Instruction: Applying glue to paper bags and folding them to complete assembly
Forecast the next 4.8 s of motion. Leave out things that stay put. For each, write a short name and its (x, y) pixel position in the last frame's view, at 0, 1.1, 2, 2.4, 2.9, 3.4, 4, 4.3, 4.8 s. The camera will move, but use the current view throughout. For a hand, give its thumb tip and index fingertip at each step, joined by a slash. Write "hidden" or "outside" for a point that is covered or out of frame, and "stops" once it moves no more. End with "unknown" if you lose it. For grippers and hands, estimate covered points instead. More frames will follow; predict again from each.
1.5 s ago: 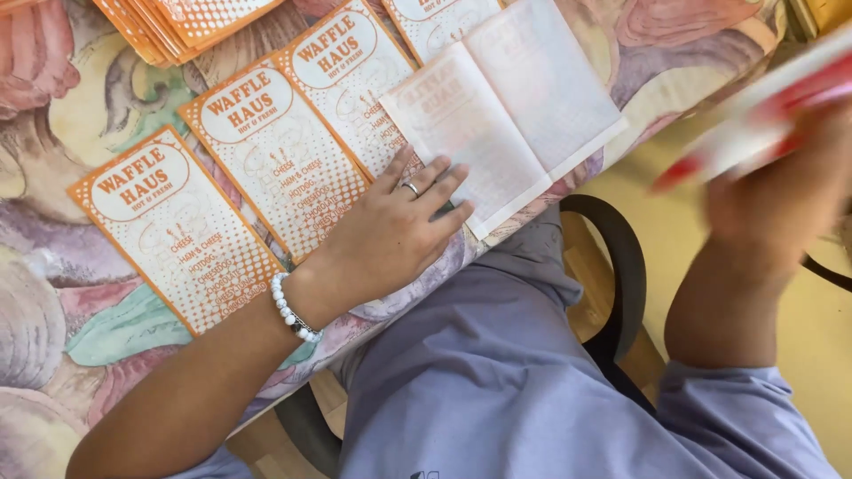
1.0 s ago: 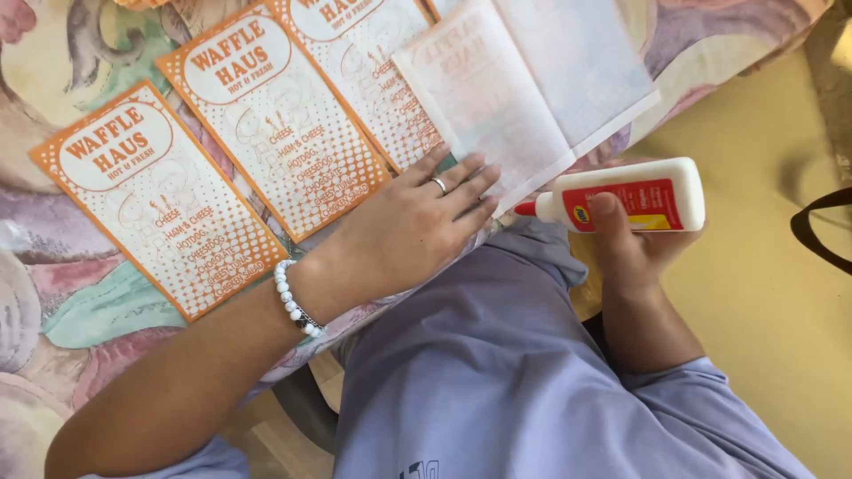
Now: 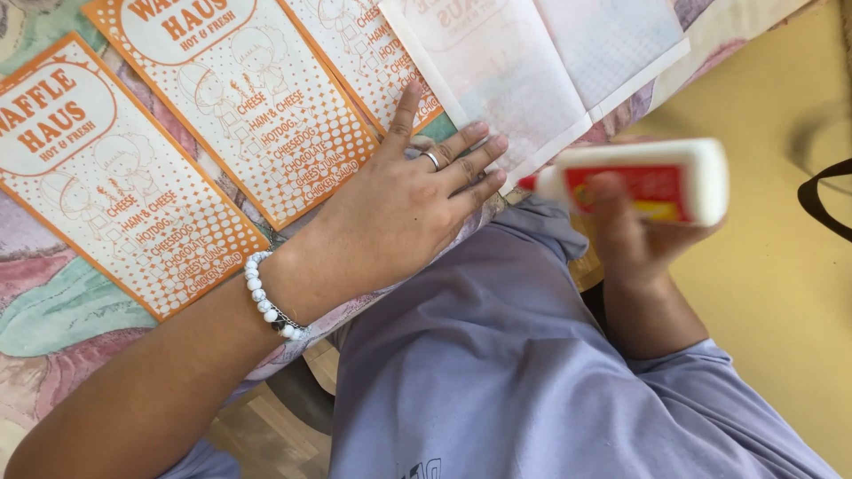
orange and white Waffle Haus paper bag: (543, 53) (543, 53) (543, 53) (503, 65) (421, 88) (456, 79) (459, 83) stops
white glue bottle with red label: (636, 184) (637, 176) (816, 126) (792, 136) (724, 151) (601, 201) (556, 222) (627, 162) (688, 109)
left hand: (473, 216)/(504, 177) (472, 214)/(503, 175) (497, 159)/(497, 156) (508, 173)/(495, 80) (469, 195)/(502, 144) (469, 190)/(486, 154) (462, 208)/(486, 146) stops
right hand: (608, 168)/(626, 149) (623, 151)/(641, 143) (808, 103)/(845, 115) (768, 119)/(825, 124) (687, 152)/(721, 130) (580, 201)/(609, 171) (535, 222)/(560, 185) (615, 147)/(673, 141) (686, 93)/(770, 84)

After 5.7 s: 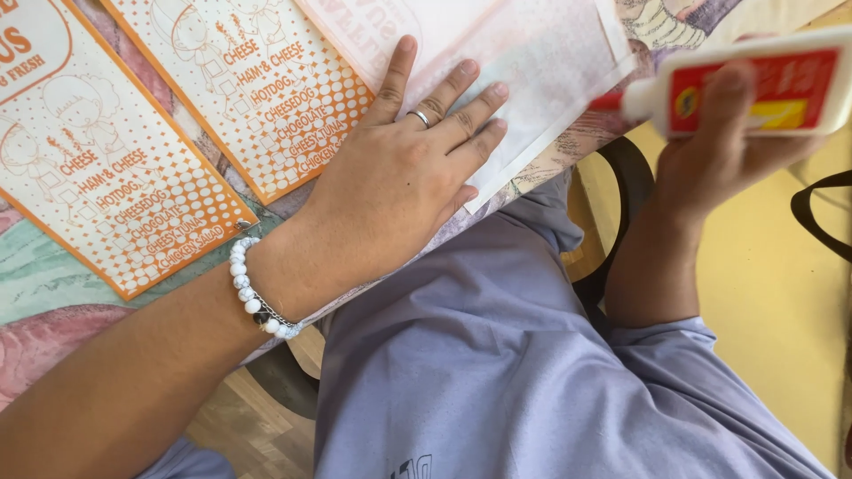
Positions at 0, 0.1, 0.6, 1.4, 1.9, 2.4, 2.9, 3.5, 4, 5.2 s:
orange and white Waffle Haus paper bag: (479, 40) (478, 38) (478, 36) (478, 64) (493, 62) (577, 110) (595, 127) (572, 100) (564, 103) (501, 73)
white glue bottle with red label: (745, 90) (765, 65) (776, 68) outside outside outside outside (840, 23) (751, 60) (770, 66)
left hand: (471, 192)/(504, 128) (470, 191)/(503, 125) (472, 191)/(502, 128) (404, 41)/outside (416, 58)/outside (494, 126)/(535, 79) (505, 159)/(545, 123) (488, 84)/(500, 54) (485, 83)/(488, 65) (527, 190)/(570, 137)
right hand: (738, 70)/(813, 67) (773, 44)/(815, 45) (776, 45)/(821, 54) outside/(851, 5) (843, 15)/outside (841, 88)/outside (794, 44)/outside (814, 35)/(819, 32) (704, 70)/(761, 33) (694, 80)/(758, 38)

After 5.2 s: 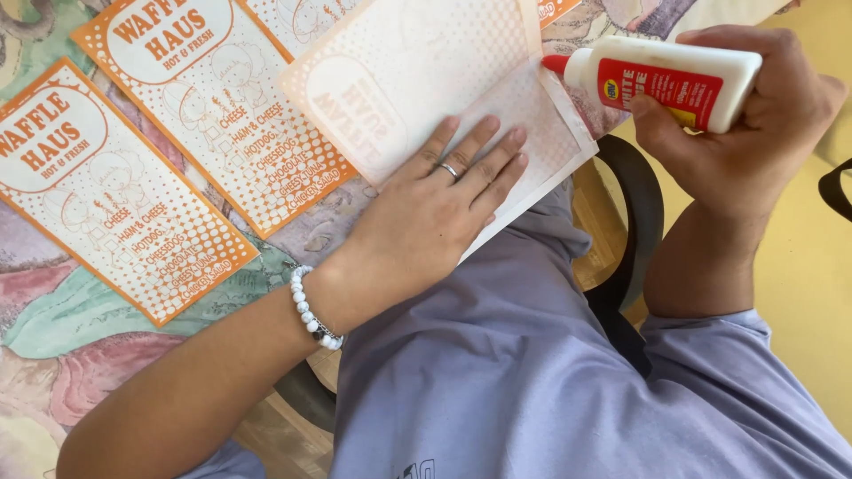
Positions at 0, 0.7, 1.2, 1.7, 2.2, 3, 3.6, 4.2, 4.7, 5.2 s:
orange and white Waffle Haus paper bag: (453, 106) (446, 103) (464, 112) (455, 113) (544, 141) (532, 215) (546, 187) (558, 208) (556, 209) (569, 235)
white glue bottle with red label: (662, 82) (656, 74) (782, 34) outside outside stops
left hand: (491, 208)/(526, 155) (487, 211)/(524, 158) (470, 153)/(449, 83) (403, 110)/outside (478, 198)/(505, 132) (506, 225)/(474, 94) (464, 192)/(457, 166) (465, 225)/(459, 219) (457, 225)/(440, 219) (456, 239)/(451, 244)
right hand: (640, 90)/(691, 46) (639, 84)/(690, 44) (778, 16)/(789, 10) outside (628, 202)/(670, 120) (593, 202)/(797, 10) (665, 150)/outside (673, 160)/outside (672, 138)/outside (683, 167)/outside

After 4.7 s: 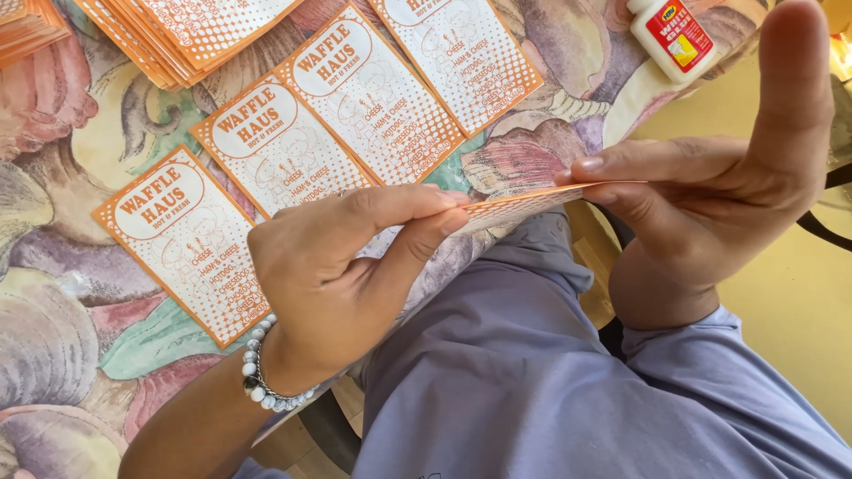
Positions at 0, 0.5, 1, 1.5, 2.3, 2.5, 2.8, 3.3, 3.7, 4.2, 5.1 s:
orange and white Waffle Haus paper bag: (522, 206) (527, 215) (524, 217) (522, 214) (473, 189) (486, 210) (498, 146) (505, 171) (515, 173) (514, 173) (520, 179)
left hand: (453, 212)/(442, 206) (453, 218)/(449, 217) (448, 217)/(447, 217) (477, 237)/(456, 197) (450, 197)/(455, 193) (444, 186)/(449, 189) (402, 157)/(405, 158) (435, 170)/(434, 164) (422, 160)/(416, 147) (416, 152)/(410, 143) (426, 163)/(421, 157)
right hand: (600, 160)/(767, 34) (601, 172)/(763, 26) (601, 170)/(774, 15) (575, 154)/(718, 12) (491, 170)/(501, 167) (516, 154)/(520, 126) (548, 162)/(596, 4) (560, 166)/(577, 32) (600, 133)/(668, 15) (609, 134)/(726, 12) (595, 111)/(621, 63)

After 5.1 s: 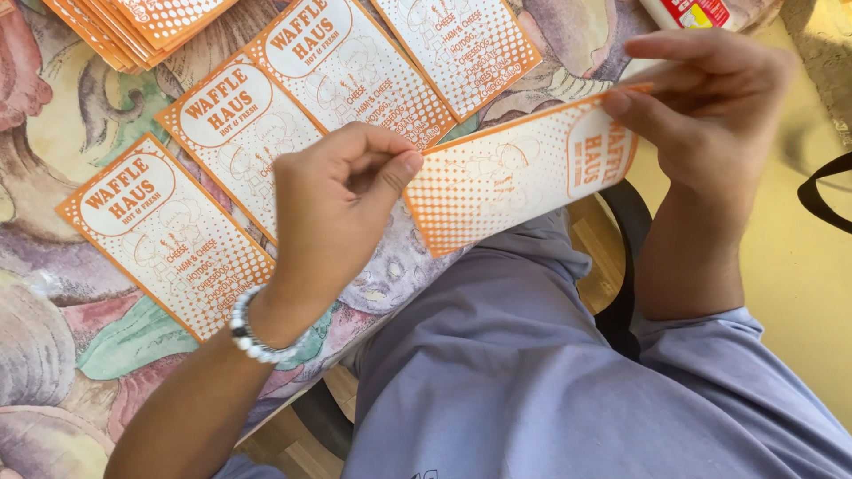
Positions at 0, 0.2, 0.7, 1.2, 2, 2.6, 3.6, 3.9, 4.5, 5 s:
orange and white Waffle Haus paper bag: (519, 170) (512, 170) (498, 173) (503, 168) (512, 173) (514, 177) (502, 177) (494, 194) (491, 197) (508, 173)
left hand: (416, 154)/(411, 147) (448, 209)/(465, 161) (485, 255)/(477, 177) (482, 257)/(469, 175) (456, 170)/(452, 153) (445, 165)/(445, 168) (448, 154)/(448, 168) (452, 158)/(452, 172) (464, 160)/(460, 179) (443, 153)/(446, 165)
right hand: (602, 93)/(633, 39) (558, 93)/(564, 72) (502, 159)/(474, 150) (522, 123)/(513, 98) (563, 123)/(578, 94) (562, 117)/(578, 85) (520, 155)/(523, 113) (481, 156)/(487, 144) (484, 149)/(500, 147) (581, 124)/(600, 64)

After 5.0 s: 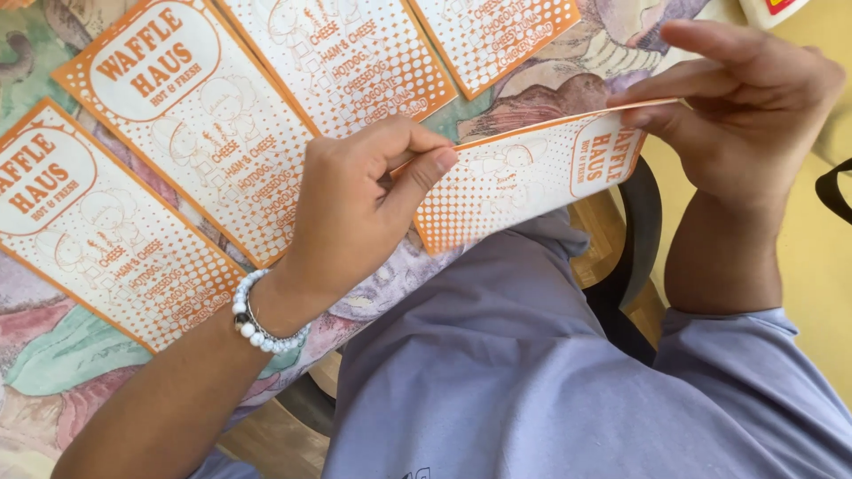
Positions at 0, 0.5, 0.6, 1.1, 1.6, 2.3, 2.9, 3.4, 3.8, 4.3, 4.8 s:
orange and white Waffle Haus paper bag: (526, 173) (560, 190) (560, 189) (586, 175) (538, 256) (577, 287) (539, 250) (530, 178) (538, 146) outside outside
left hand: (449, 152)/(451, 164) (493, 294)/(506, 271) (491, 296)/(504, 271) (456, 204)/(463, 187) (601, 212)/(625, 133) (546, 249)/(523, 221) (521, 223)/(540, 146) (503, 199)/(500, 112) (467, 137)/(480, 134) (526, 76)/(501, 27) (539, 33)/(511, 78)
right hand: (619, 111)/(657, 34) (732, 224)/(700, 186) (727, 235)/(695, 199) (690, 157)/(745, 111) (592, 211)/(569, 184) (587, 229)/(568, 198) (565, 220)/(529, 127) (619, 131)/(750, 61) (687, 63)/outside outside outside

